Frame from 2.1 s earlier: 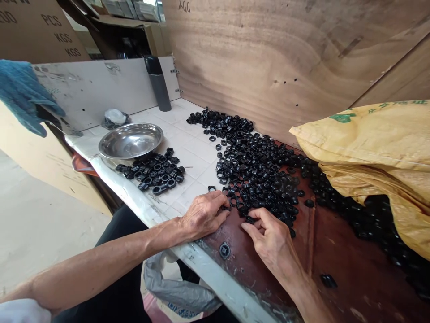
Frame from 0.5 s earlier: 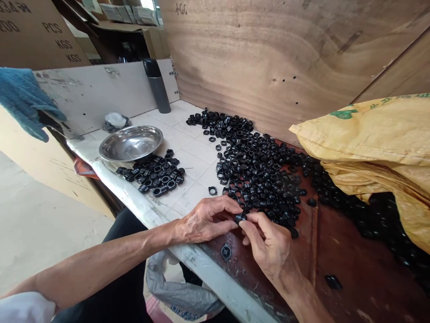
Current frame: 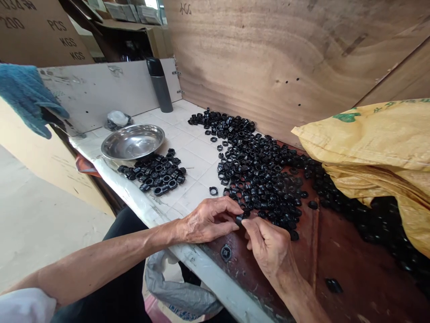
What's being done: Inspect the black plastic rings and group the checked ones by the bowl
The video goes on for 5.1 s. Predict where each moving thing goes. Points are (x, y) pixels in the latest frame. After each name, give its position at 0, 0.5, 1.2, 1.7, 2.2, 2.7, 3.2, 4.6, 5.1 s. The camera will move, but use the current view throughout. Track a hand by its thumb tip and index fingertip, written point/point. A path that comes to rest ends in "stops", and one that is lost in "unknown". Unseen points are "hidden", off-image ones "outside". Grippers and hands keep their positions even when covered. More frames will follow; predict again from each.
black plastic ring: (241, 219) (241, 216) (240, 220) (238, 221) (227, 237) (215, 249) stops
left hand: (237, 226)/(244, 216) (236, 224)/(242, 213) (235, 227)/(244, 217) (234, 228)/(241, 216) (225, 243)/(235, 238) (239, 223)/(247, 210) (248, 228)/(252, 215) (245, 226)/(247, 212) (247, 228)/(252, 221)
right hand: (247, 222)/(243, 230) (242, 228)/(245, 231) (244, 223)/(242, 223) (242, 223)/(240, 229) (241, 232)/(249, 244) (258, 224)/(258, 226) (268, 233)/(276, 235) (253, 221)/(252, 218) (254, 220)/(252, 224)

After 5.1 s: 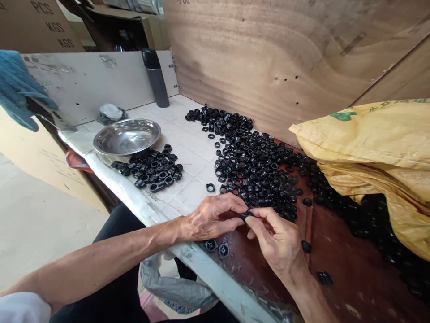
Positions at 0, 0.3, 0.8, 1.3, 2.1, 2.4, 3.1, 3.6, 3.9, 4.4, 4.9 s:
black plastic ring: (246, 214) (246, 213) (246, 211) (248, 211) (245, 214) (241, 224) (223, 229) (211, 233) stops
left hand: (243, 224)/(249, 217) (244, 221)/(249, 213) (244, 218)/(249, 211) (244, 216)/(248, 209) (242, 220)/(250, 212) (236, 229)/(247, 226) (241, 219)/(247, 210) (231, 207)/(235, 197) (232, 207)/(234, 205) (235, 214)/(241, 204) (244, 215)/(244, 203)
right hand: (251, 216)/(248, 220) (252, 215)/(248, 212) (251, 215)/(246, 214) (253, 215)/(252, 228) (247, 214)/(246, 214) (245, 215)/(248, 229) (254, 219)/(247, 206) (246, 221)/(244, 219) (247, 220)/(244, 218) (246, 217)/(245, 211) (248, 213)/(250, 210)

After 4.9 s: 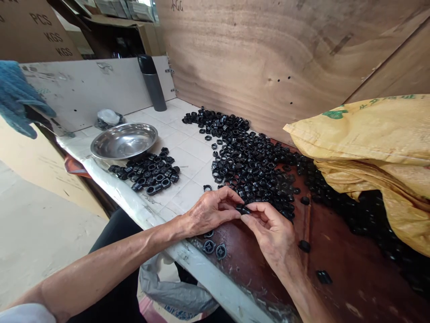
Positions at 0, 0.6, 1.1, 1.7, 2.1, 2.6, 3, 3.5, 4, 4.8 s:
left hand: (240, 215)/(241, 204) (243, 219)/(246, 208) (245, 220)/(248, 212) (244, 216)/(246, 206) (244, 219)/(248, 210) (245, 217)/(247, 210) (242, 219)/(249, 210) (245, 217)/(248, 210) stops
right hand: (244, 213)/(246, 210) (250, 212)/(249, 208) (248, 211)/(254, 231) (250, 214)/(250, 207) (245, 213)/(249, 221) (250, 215)/(248, 211) (248, 211)/(247, 222) (248, 214)/(246, 218) (250, 214)/(247, 218) (249, 214)/(247, 209)

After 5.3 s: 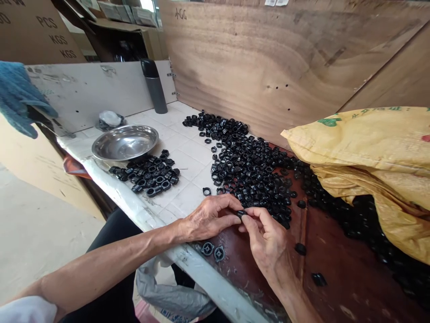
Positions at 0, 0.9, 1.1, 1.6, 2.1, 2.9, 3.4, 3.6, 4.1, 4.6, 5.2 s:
black plastic ring: (241, 214) (216, 241) stops
black plastic ring: hidden (246, 218) (247, 223) (245, 207) stops
left hand: (241, 220)/(244, 213) (237, 214)/(240, 211) (234, 217)/(242, 211) (246, 213)/(245, 202) (249, 217)/(246, 206) (248, 213)/(243, 201) (247, 214)/(244, 206) (247, 216)/(244, 207) (247, 219)/(246, 210) (249, 214)/(245, 207) (249, 214)/(246, 206)
right hand: (245, 215)/(243, 216) (246, 220)/(241, 215) (248, 224)/(242, 220) (248, 211)/(250, 208) (250, 212)/(252, 202) (251, 212)/(253, 214) (250, 213)/(249, 206) (251, 215)/(249, 208) (250, 213)/(249, 210) (254, 213)/(253, 208) (252, 214)/(249, 206)

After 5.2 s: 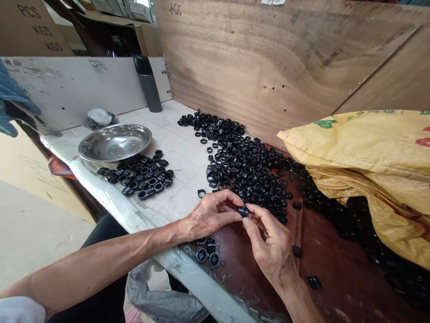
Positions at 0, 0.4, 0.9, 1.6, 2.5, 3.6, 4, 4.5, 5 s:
black plastic ring: (243, 212) (241, 212) (241, 212) (241, 217) (208, 236) stops
left hand: (245, 218)/(242, 210) (244, 217)/(241, 207) (244, 218)/(241, 207) (240, 220)/(241, 210) (218, 203)/(214, 192) (230, 212)/(234, 203) (231, 221)/(236, 207) (234, 222)/(237, 210) (237, 225)/(242, 216)
right hand: (248, 217)/(245, 209) (250, 218)/(248, 235) (247, 217)/(244, 216) (243, 215)/(243, 216) (253, 225)/(260, 221) (243, 219)/(239, 213) (240, 221)/(240, 216) (241, 220)/(240, 216) (243, 219)/(240, 216)

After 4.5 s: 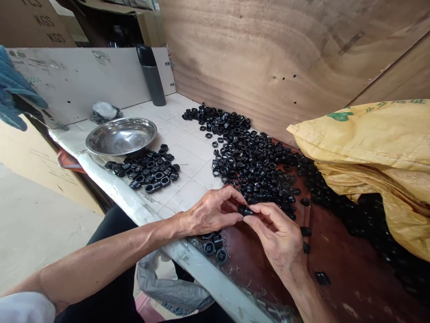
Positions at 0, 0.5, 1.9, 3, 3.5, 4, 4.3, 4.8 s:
left hand: (242, 217)/(245, 205) (245, 220)/(250, 211) (248, 220)/(249, 211) (249, 216)/(247, 206) (247, 213)/(247, 206) (248, 214)/(247, 208) (249, 222)/(250, 214) (249, 217)/(250, 211)
right hand: (249, 215)/(248, 211) (251, 215)/(248, 211) (252, 214)/(252, 209) (255, 215)/(255, 203) (253, 216)/(249, 211) (253, 215)/(249, 211) (254, 212)/(252, 229) (253, 213)/(251, 213)

